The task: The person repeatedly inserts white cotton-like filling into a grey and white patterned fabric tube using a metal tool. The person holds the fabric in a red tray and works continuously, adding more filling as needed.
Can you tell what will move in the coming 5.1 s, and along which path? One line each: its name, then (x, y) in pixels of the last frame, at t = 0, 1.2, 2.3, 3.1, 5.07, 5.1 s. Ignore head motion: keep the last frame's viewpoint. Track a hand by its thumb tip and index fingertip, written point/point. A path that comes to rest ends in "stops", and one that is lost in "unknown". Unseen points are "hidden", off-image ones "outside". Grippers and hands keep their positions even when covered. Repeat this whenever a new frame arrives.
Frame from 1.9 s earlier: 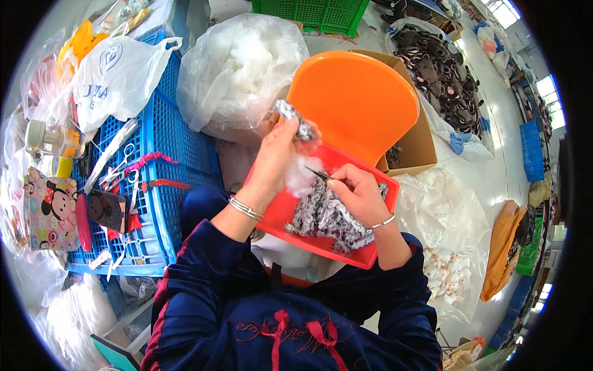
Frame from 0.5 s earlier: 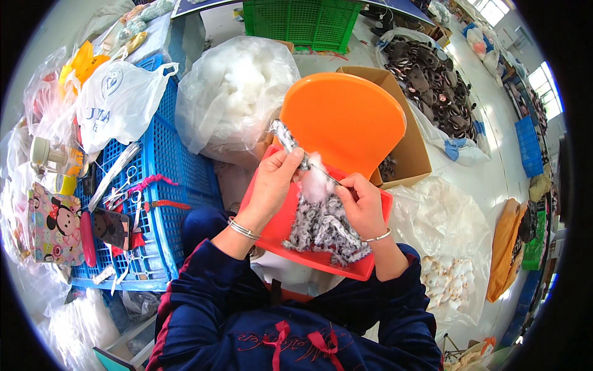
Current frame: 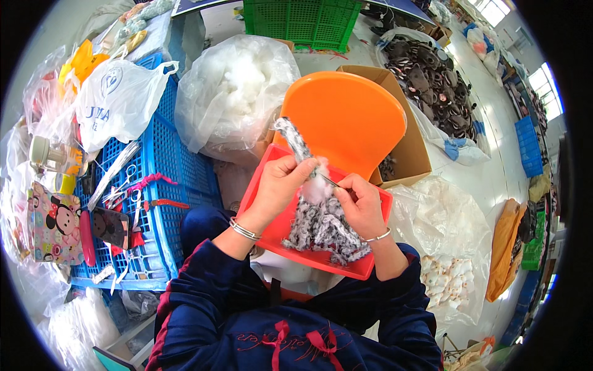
metal tweezers: (331, 182) (338, 182) (340, 186) (340, 186) (401, 148) (399, 149)
grey and white furry fabric tube: (296, 141) (293, 148) (305, 158) (315, 169) (362, 181) (360, 182)
small tuft of white filling: (317, 184) (321, 172) (325, 190) (323, 189) hidden hidden
left hand: (312, 162)/(319, 164) (309, 160)/(313, 165) (322, 170)/(324, 178) (317, 167)/(320, 174) (340, 206)/(344, 202) (340, 203)/(345, 196)
right hand: (337, 190)/(340, 190) (349, 190)/(354, 183) (337, 190)/(340, 190) (335, 190)/(334, 189) (385, 155)/(383, 161) (381, 157)/(379, 162)

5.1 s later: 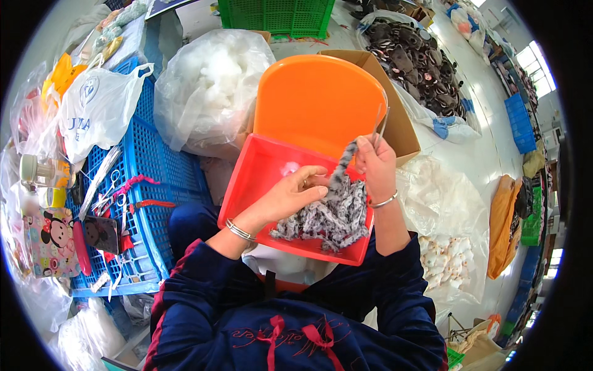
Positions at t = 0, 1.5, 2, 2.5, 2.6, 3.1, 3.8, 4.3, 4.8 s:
metal tweezers: (382, 128) hidden (331, 173) (322, 163) (320, 162) (315, 171) (317, 151) (313, 184) (326, 175)
large wad of white filling: hidden hidden hidden hidden hidden hidden (239, 115) (278, 180) (272, 196)
left hand: (324, 188)/(329, 181) (274, 137)/(281, 147) (262, 131)/(269, 138) (240, 89)/(243, 87) (224, 85)/(219, 81) (226, 105)/(224, 93) (231, 130)/(231, 120) (273, 164)/(266, 147) (290, 161)/(290, 152)
right hand: (363, 138)/(361, 143) (387, 129)/(384, 130) (341, 175)/(346, 173) (336, 171)/(339, 171) (336, 172)/(340, 172) (331, 179)/(334, 176) (330, 161)/(333, 159) (318, 203)/(325, 195) (338, 195)/(337, 189)

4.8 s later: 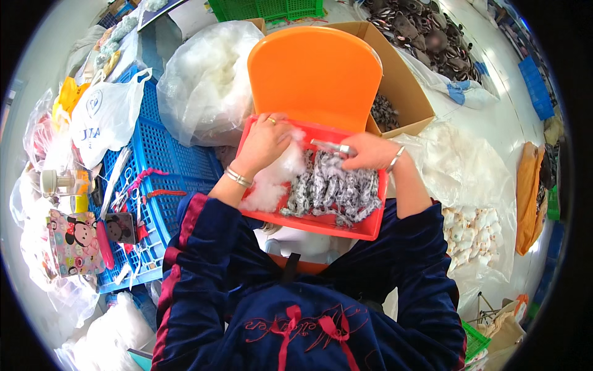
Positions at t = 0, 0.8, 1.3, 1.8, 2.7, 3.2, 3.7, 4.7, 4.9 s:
metal tweezers: (332, 147) (341, 115) (338, 113) (315, 129) (318, 136) stops
grey and white furry fabric tube: hidden (312, 139) (283, 125) (263, 116) (267, 117) (266, 116) (270, 112) (270, 109) (279, 117)
large wad of white filling: (278, 173) (247, 172) stops
left hand: (295, 137)/(294, 129) (312, 153)/(318, 136) (292, 127)/(297, 121) (291, 123)/(296, 126) (291, 129)/(297, 129) (294, 131)/(298, 135) (294, 133)/(294, 139) (295, 132)/(296, 136) (294, 132)/(293, 141)
right hand: (346, 167)/(345, 161) (325, 142)/(325, 140) (320, 133)/(320, 133) (327, 139)/(329, 138) (333, 144)/(335, 142) (335, 142)/(338, 142) stops

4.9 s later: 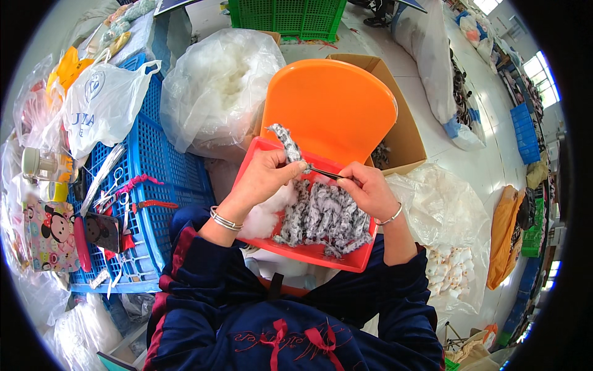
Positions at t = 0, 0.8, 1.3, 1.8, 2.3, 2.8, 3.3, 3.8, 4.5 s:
metal tweezers: (326, 173) (316, 169) (308, 168) (310, 165) (312, 166) (314, 171) (312, 170) (310, 167) (273, 209)
grey and white furry fabric tube: (290, 147) (287, 141) (277, 137) (281, 138) (281, 129) (283, 142) (291, 142) (289, 128) (229, 99)
large wad of white filling: (270, 210) (270, 210) (270, 210) (270, 210) (270, 210) (270, 210) (270, 210) (270, 210) (253, 196)
left hand: (304, 165)/(300, 173) (301, 153)/(306, 166) (294, 149)/(304, 157) (285, 146)/(297, 153) (289, 155)/(289, 161) (292, 158)/(287, 167) (302, 158)/(305, 164) (295, 149)/(301, 157) (240, 112)/(251, 113)
right hand: (342, 182)/(344, 182) (323, 178)/(322, 180) (314, 177)/(315, 180) (320, 178)/(321, 179) (324, 179)/(325, 179) (325, 181)/(329, 181) (317, 179)/(318, 182) (316, 178)/(318, 180) (277, 221)/(268, 203)

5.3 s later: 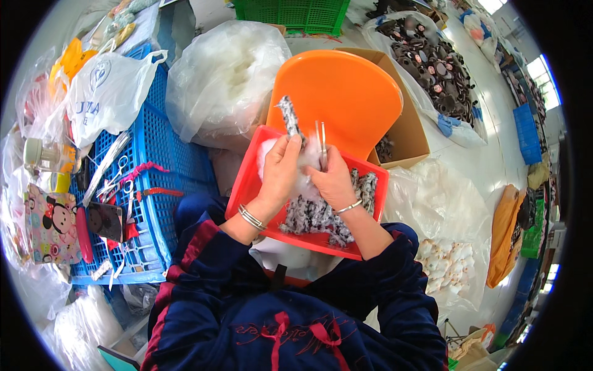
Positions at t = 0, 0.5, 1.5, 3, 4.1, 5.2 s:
metal tweezers: (322, 148) (299, 168) (308, 163) (322, 157) (324, 157) (330, 156)
grey and white furry fabric tube: (291, 120) (258, 106) (282, 108) (295, 112) (262, 110) (279, 112)
large wad of white filling: (305, 172) (287, 170) (281, 191) (291, 188) (289, 179) (285, 198)
left hand: (296, 139)/(307, 142) (254, 115)/(267, 118) (278, 123)/(288, 133) (302, 139)/(310, 148) (277, 122)/(278, 129) (296, 133)/(300, 150)
right hand: (302, 166)/(310, 151) (288, 191)/(289, 176) (316, 173)/(319, 166) (326, 164)/(328, 165) (336, 169)/(342, 161) (336, 164)/(340, 164)

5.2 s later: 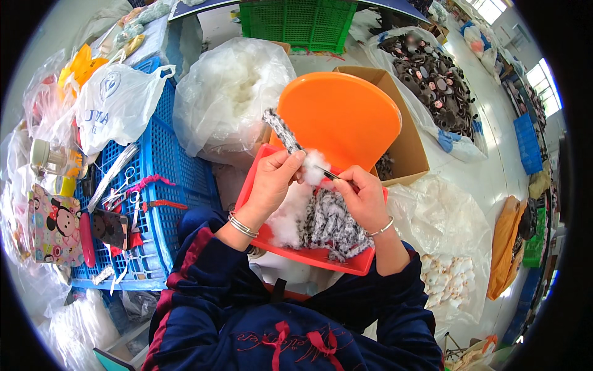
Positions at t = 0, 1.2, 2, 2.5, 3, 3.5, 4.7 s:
metal tweezers: (331, 174) (329, 174) (332, 177) (334, 179) (323, 172) (341, 163) (394, 140)
grey and white furry fabric tube: (283, 132) (285, 138) (308, 158) (312, 168) (297, 148) (327, 198) (348, 177)
left hand: (299, 153)/(302, 169) (302, 155)/(302, 169) (316, 168)/(312, 181) (313, 169)/(315, 176) (299, 153)/(301, 163) (329, 187)/(333, 200) (324, 197)/(327, 211)
right hand: (336, 183)/(341, 183) (333, 181)/(340, 181) (329, 182)/(332, 184) (331, 186)/(335, 187) (334, 181)/(335, 185) (330, 179)/(327, 181) (378, 152)/(376, 157)

